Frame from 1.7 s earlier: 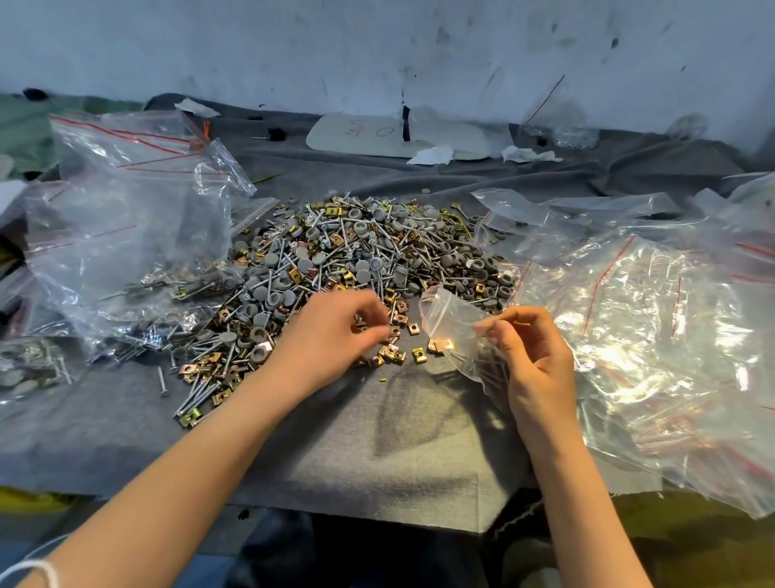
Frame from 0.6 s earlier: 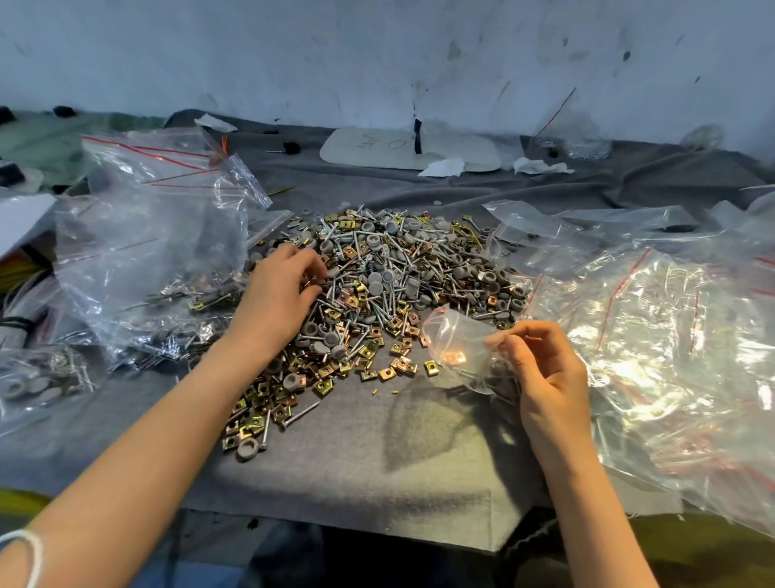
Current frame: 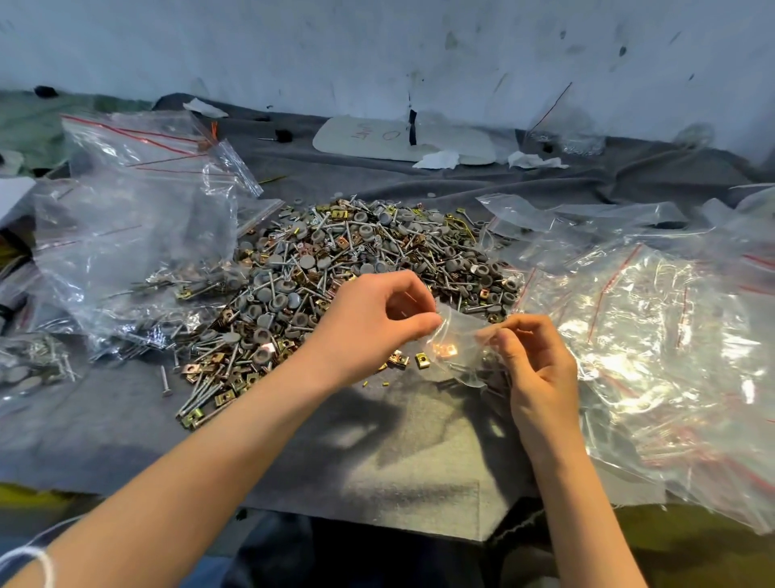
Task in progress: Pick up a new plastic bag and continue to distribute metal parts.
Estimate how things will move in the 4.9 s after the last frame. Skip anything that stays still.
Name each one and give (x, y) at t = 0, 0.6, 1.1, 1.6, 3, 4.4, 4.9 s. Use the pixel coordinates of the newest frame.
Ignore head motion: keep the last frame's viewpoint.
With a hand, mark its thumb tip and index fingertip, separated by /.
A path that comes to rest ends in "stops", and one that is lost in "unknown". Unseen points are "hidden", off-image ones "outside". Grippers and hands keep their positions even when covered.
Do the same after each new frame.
small clear zip bag of parts: (466, 348) (466, 346) (461, 347) (467, 348) (482, 343) (417, 325) (425, 324)
gray round cap: hidden hidden (327, 351) (420, 317) hidden hidden hidden
left hand: (441, 320)/(437, 319) (347, 349)/(357, 336) (316, 352)/(330, 332) (419, 315)/(420, 312) (357, 346)/(365, 332) (392, 269)/(434, 265) (430, 323)/(434, 289)
right hand: (495, 329)/(495, 329) (495, 329)/(497, 329) (495, 330)/(496, 329) (498, 330)/(498, 330) (525, 332)/(528, 325) (508, 382)/(500, 372) (484, 245)/(484, 233)

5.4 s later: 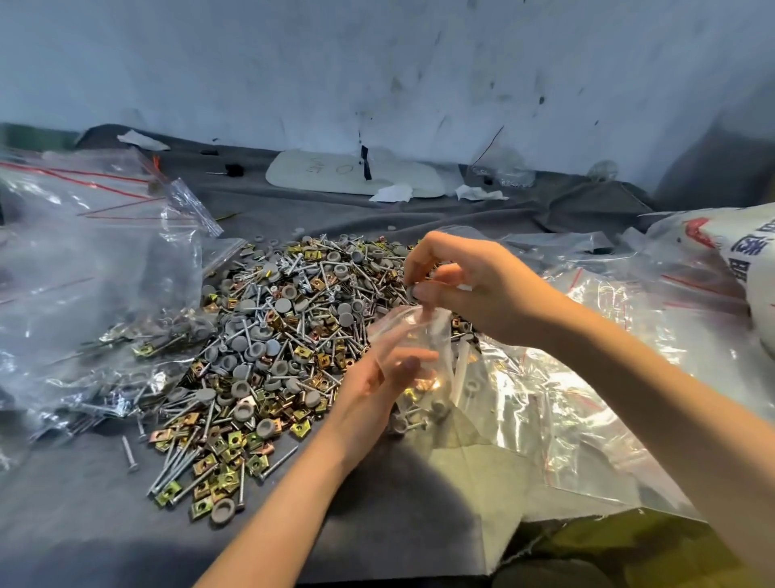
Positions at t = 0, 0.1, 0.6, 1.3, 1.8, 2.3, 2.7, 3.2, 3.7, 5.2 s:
small clear zip bag of parts: (414, 366) (419, 369) (419, 371) (399, 365) (399, 367) (399, 368) (400, 368) (405, 372) (399, 370) (398, 369)
empty clear plastic bag: (506, 406) (506, 406) (506, 406) (517, 416) (510, 410) (539, 358) (523, 361) stops
gray round cap: (412, 292) (412, 303) (426, 358) hidden hidden hidden hidden hidden hidden hidden
gray round cap: hidden hidden hidden hidden hidden (491, 403) (491, 403) (422, 324) hidden hidden
left hand: (424, 364)/(426, 318) (420, 357)/(424, 320) (398, 345)/(416, 329) (365, 333)/(371, 286) (365, 333)/(371, 288) (364, 330)/(372, 284) (363, 333)/(371, 287) (375, 336)/(393, 293) (370, 331)/(380, 290) (370, 333)/(380, 293)
right hand: (413, 291)/(407, 284) (411, 301)/(408, 294) (402, 319)/(417, 324) (478, 367)/(479, 367) (504, 367)/(498, 346) (530, 324)/(532, 305) (491, 383)/(485, 374) (425, 324)/(412, 318) (467, 278)/(443, 276) (421, 331)/(419, 325)

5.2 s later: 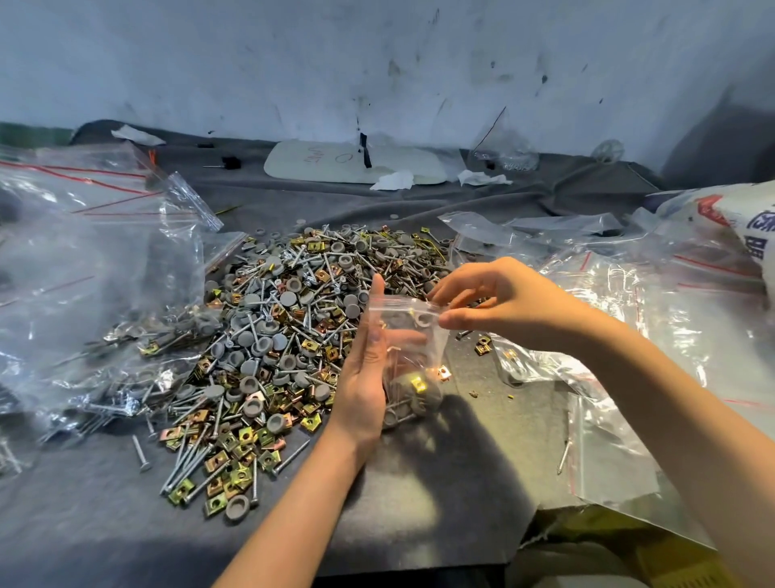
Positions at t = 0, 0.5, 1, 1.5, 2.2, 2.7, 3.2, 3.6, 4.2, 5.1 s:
small clear zip bag of parts: (408, 360) (415, 346) (399, 345) (422, 355) (411, 357) (409, 365) (413, 361) (404, 356) (406, 354) (412, 362)
brass square clip nut: hidden hidden hidden hidden (472, 280) (419, 312) hidden hidden hidden hidden
brass square clip nut: hidden hidden hidden hidden hidden hidden hidden hidden (453, 244) (422, 294)
left hand: (379, 324)/(387, 283) (404, 332)/(415, 294) (357, 315)/(393, 282) (417, 331)/(422, 296) (390, 326)/(392, 287) (394, 332)/(397, 323) (383, 320)/(382, 287) (370, 326)/(384, 297) (370, 325)/(395, 285) (375, 325)/(415, 323)
right hand: (431, 321)/(429, 314) (441, 283)/(436, 279) (446, 378)/(442, 366) (447, 376)/(446, 365) (472, 284)/(466, 261) (418, 302)/(404, 302) (464, 250)/(435, 237) (407, 356)/(404, 357) (447, 251)/(448, 248) (418, 294)/(416, 295)

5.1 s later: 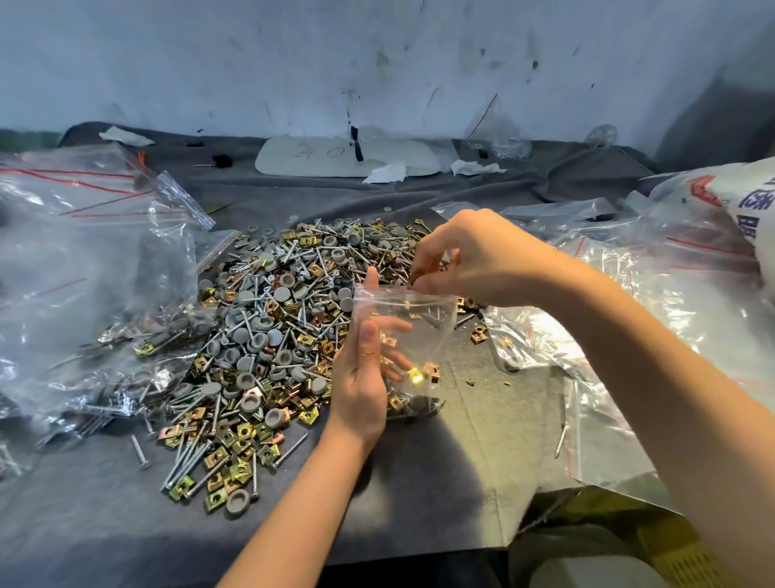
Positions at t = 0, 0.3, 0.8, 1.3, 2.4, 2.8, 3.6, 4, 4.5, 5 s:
brass square clip nut: (414, 284) (414, 311) hidden hidden hidden hidden hidden hidden hidden hidden
brass square clip nut: hidden hidden hidden hidden (480, 337) (475, 335) (461, 299) (452, 272) hidden hidden
left hand: (368, 317)/(409, 313) (379, 321)/(415, 311) (355, 315)/(363, 267) (355, 315)/(354, 268) (357, 318)/(372, 286) (357, 313)/(366, 271) (416, 332)/(388, 273) (386, 327)/(414, 312) (387, 325)/(414, 314) (368, 318)/(377, 299)
right hand: (410, 284)/(409, 285) (409, 324)/(400, 314) (423, 313)/(409, 313) (423, 350)/(421, 339) (436, 254)/(433, 265) (478, 338)/(463, 326) (441, 323)/(444, 318) (451, 279)/(450, 264) (423, 309)/(414, 306) (464, 303)/(452, 293)

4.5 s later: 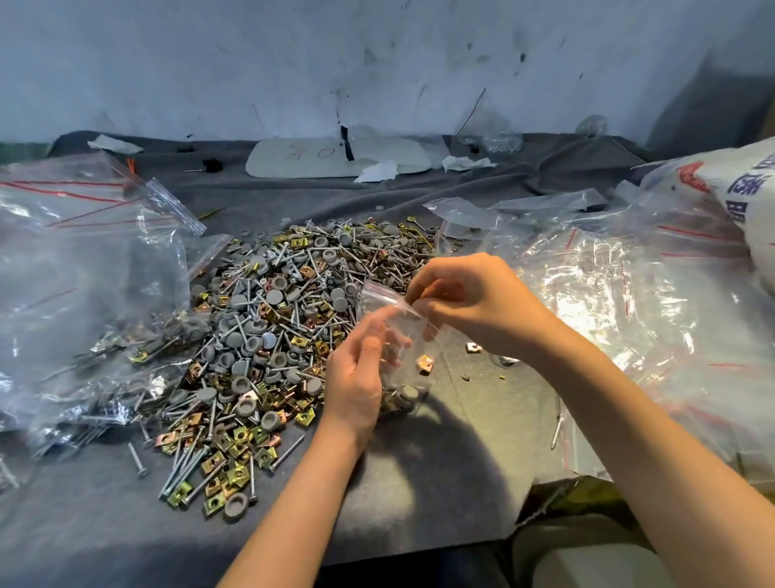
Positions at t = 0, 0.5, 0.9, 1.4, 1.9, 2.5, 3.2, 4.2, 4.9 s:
small clear zip bag of parts: (398, 347) (389, 345) (390, 345) (393, 346) (395, 349) (390, 339) (380, 334) (389, 346) (383, 336)
brass square clip nut: (473, 348) (473, 348) (466, 347) (391, 277) (391, 290) hidden hidden hidden hidden
left hand: (379, 324)/(406, 312) (360, 318)/(370, 299) (357, 318)/(364, 300) (357, 315)/(360, 271) (360, 316)/(369, 277) (361, 317)/(364, 275) (353, 316)/(366, 291) (365, 316)/(376, 281) (357, 318)/(385, 296)
right hand: (414, 306)/(405, 304) (456, 299)/(444, 289) (470, 349)/(467, 340) (392, 275)/(390, 269) (391, 284)/(389, 292) (420, 284)/(422, 278) (381, 349)/(388, 346) (398, 281)/(392, 273) (420, 318)/(412, 317)

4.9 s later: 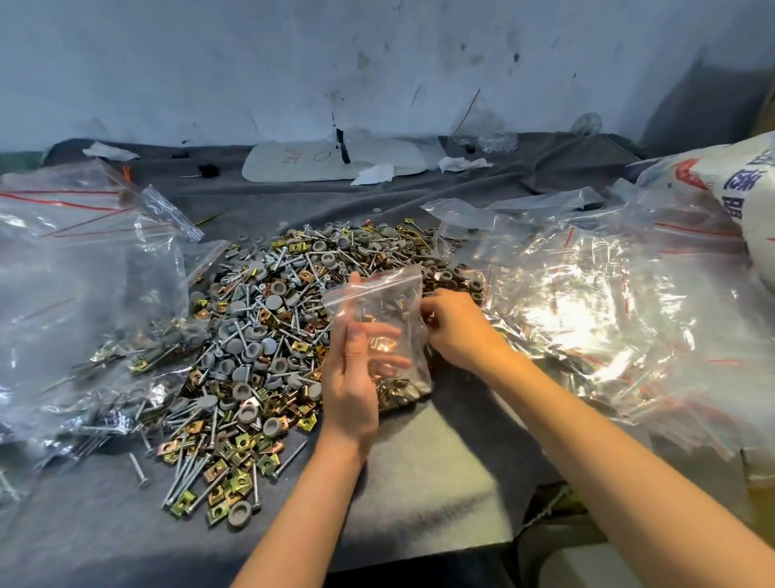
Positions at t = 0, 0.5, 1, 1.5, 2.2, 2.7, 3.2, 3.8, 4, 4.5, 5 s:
small clear zip bag of parts: (384, 339) (381, 339) (383, 341) (388, 349) (394, 350) (409, 361) (418, 382) stops
brass square clip nut: hidden hidden (411, 227) (399, 301) (403, 304) hidden hidden hidden hidden hidden hidden
left hand: (357, 322)/(385, 299) (353, 325)/(376, 320) (354, 315)/(370, 312) (364, 318)/(397, 305) (368, 321)/(373, 291) (376, 318)/(384, 319) (420, 342)/(417, 349) (417, 336)/(411, 336) (423, 342)/(416, 350) (415, 336)/(411, 337) (413, 338)/(409, 341)
right hand: (420, 320)/(413, 319) (410, 319)/(412, 313) (416, 227)/(409, 230) (395, 278)/(389, 281) (415, 309)/(411, 299) (433, 317)/(433, 310) (415, 342)/(414, 338) (421, 339)/(430, 334) (423, 341)/(430, 332) (435, 335)/(443, 330) (452, 333)/(466, 336)

